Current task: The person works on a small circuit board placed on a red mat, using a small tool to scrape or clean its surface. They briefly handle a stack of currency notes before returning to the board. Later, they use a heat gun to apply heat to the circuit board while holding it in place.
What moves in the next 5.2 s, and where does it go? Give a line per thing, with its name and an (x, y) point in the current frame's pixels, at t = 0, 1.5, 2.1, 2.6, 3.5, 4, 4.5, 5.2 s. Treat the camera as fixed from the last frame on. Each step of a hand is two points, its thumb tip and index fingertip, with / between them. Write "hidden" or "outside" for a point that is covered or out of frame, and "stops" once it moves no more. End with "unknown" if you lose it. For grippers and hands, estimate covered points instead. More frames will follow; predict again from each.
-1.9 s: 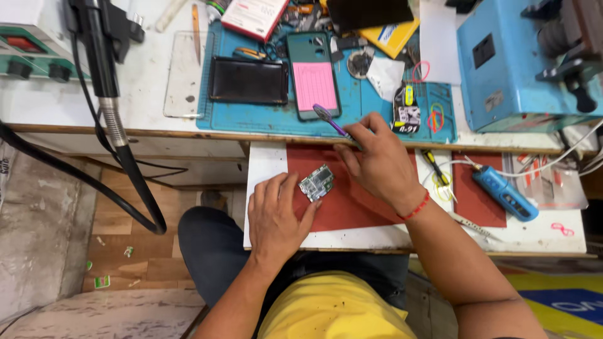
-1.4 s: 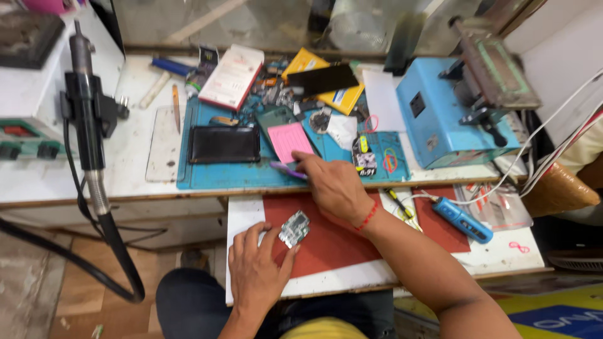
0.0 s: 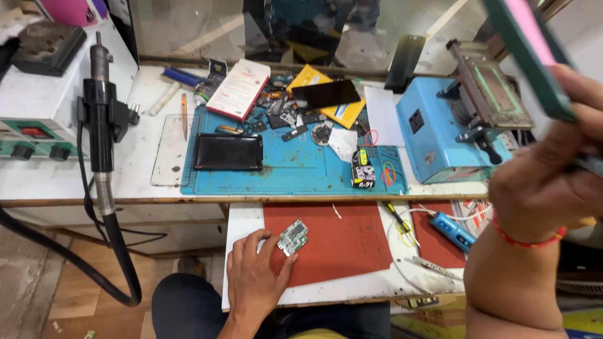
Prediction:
purple toothbrush: (586, 164) (308, 231) (295, 250) (293, 250) (447, 197) (356, 139) (349, 263) (304, 250)
right hand: (541, 118)/(546, 117) (324, 253)/(311, 221) (319, 274)/(296, 246) (323, 267)/(298, 239) (398, 214)/(411, 187) (367, 166)/(375, 109) (379, 256)/(346, 228) (321, 266)/(301, 244)

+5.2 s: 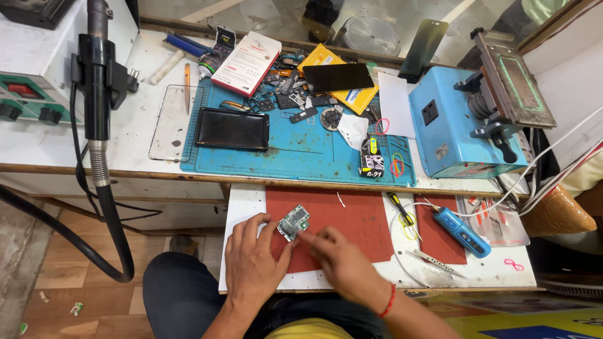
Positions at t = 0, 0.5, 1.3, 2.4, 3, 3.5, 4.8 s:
purple toothbrush: (306, 237) (294, 238) (385, 159) (323, 187) (305, 216) (409, 232) (383, 181)
right hand: (322, 254)/(303, 231) (307, 258)/(293, 235) (388, 185)/(393, 162) (348, 212)/(331, 185) (321, 243)/(304, 218) (359, 203)/(376, 193) (400, 170)/(390, 141)

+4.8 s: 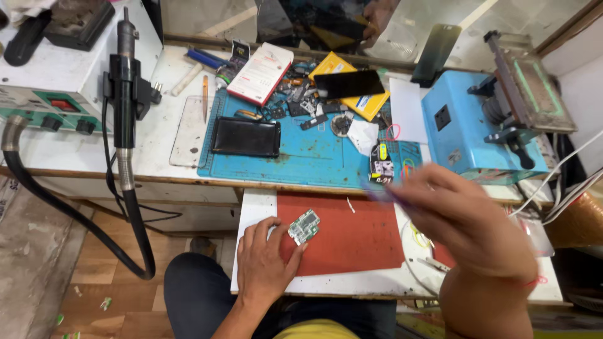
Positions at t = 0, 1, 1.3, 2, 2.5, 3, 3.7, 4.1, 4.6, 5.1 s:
purple toothbrush: (396, 197) (309, 245) (319, 228) (307, 247) (312, 235) (319, 230) (325, 237) (322, 257) (325, 263) (325, 265)
small green circuit board: (303, 227) (308, 228) (308, 226) (304, 233) (298, 243) (300, 238) (304, 241) stops
left hand: (303, 250)/(286, 229) (302, 252)/(290, 230) (303, 252)/(290, 229) (299, 257)/(286, 234) (304, 256)/(288, 237) (302, 258)/(286, 237) (305, 261)/(291, 240) (311, 264)/(296, 244) (309, 263)/(293, 247) (307, 263)/(293, 247)
right hand: (413, 187)/(403, 158) (331, 266)/(310, 235) (334, 259)/(314, 231) (329, 267)/(308, 240) (336, 260)/(314, 235) (339, 260)/(317, 239) (346, 263)/(322, 238) (333, 274)/(318, 256) (339, 282)/(326, 262) (338, 285)/(325, 265)

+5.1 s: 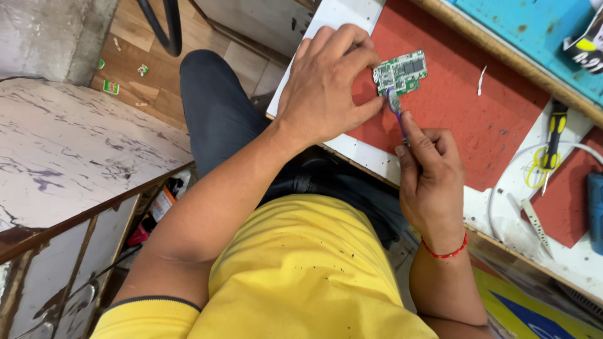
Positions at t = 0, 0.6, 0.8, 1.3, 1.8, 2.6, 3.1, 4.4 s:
purple toothbrush: (400, 119) (397, 124) (402, 106) (434, 56) (425, 86) (400, 60) (367, 87) (423, 46)
small green circuit board: (399, 73) (394, 71) (394, 74) (397, 63) (399, 67) (404, 68) (387, 76) (406, 53)
left hand: (378, 103)/(374, 70) (376, 101)/(370, 67) (380, 104)/(372, 68) (380, 91)/(373, 54) (379, 87)/(367, 60) (390, 93)/(391, 32) (374, 101)/(362, 64) (385, 81)/(381, 38)
right hand: (401, 150)/(402, 117) (398, 150)/(401, 116) (407, 136)/(407, 102) (436, 116)/(424, 63) (417, 129)/(416, 80) (419, 117)/(406, 65) (361, 104)/(345, 70) (429, 102)/(418, 56)

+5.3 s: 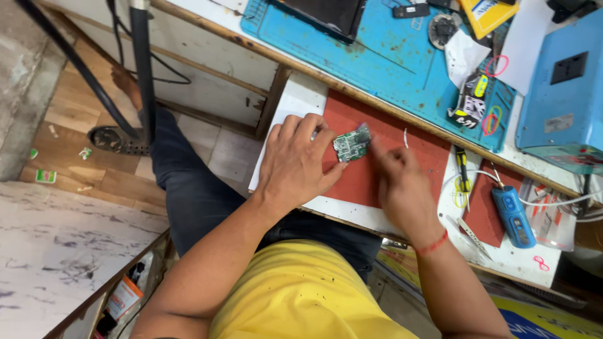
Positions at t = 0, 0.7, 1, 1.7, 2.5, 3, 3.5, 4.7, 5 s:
purple toothbrush: (371, 141) (350, 162) (372, 138) (376, 149) (359, 165) (361, 162) (367, 164) (346, 173) (364, 154)
small green circuit board: (351, 144) (356, 147) (353, 147) (357, 151) (356, 156) (356, 155) (356, 155) (353, 158) (351, 156)
left hand: (342, 166)/(333, 140) (342, 170)/(336, 139) (343, 170)/(338, 141) (344, 176)/(339, 146) (348, 179)/(337, 141) outside unknown
right hand: (383, 183)/(368, 152) (381, 182)/(359, 152) (389, 185)/(369, 154) (388, 189)/(371, 156) (381, 193)/(362, 160) (375, 199)/(360, 169) (369, 192)/(363, 168) (374, 197)/(359, 158) (375, 195)/(359, 160)

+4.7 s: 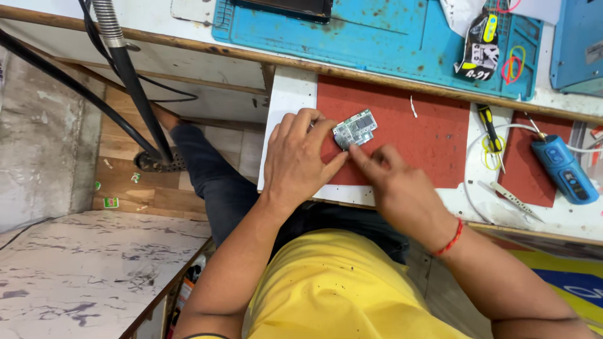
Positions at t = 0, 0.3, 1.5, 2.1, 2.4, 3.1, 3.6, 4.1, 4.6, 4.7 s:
purple toothbrush: (351, 147) (366, 123) (369, 120) (354, 133) (358, 143) (359, 142) (358, 137) (366, 111) (356, 138) (366, 130)
small green circuit board: (354, 130) (352, 128) (350, 129) (348, 128) (350, 128) (345, 130) (348, 127) (347, 128) (345, 128) (341, 138)
left hand: (345, 157)/(332, 125) (346, 156)/(333, 126) (343, 155)/(329, 127) (341, 155)/(326, 126) (340, 153)/(325, 125) (337, 153)/(325, 123) (342, 153)/(328, 122) (342, 153)/(330, 125) (342, 153)/(328, 132) (346, 158)/(330, 145)
right hand: (385, 164)/(361, 129) (386, 163)/(362, 131) (391, 158)/(365, 127) (388, 158)/(359, 131) (380, 161)/(355, 132) (380, 163)/(354, 136) (390, 161)/(365, 129) (386, 143)/(367, 119) (384, 161)/(365, 137) (386, 160)/(370, 140)

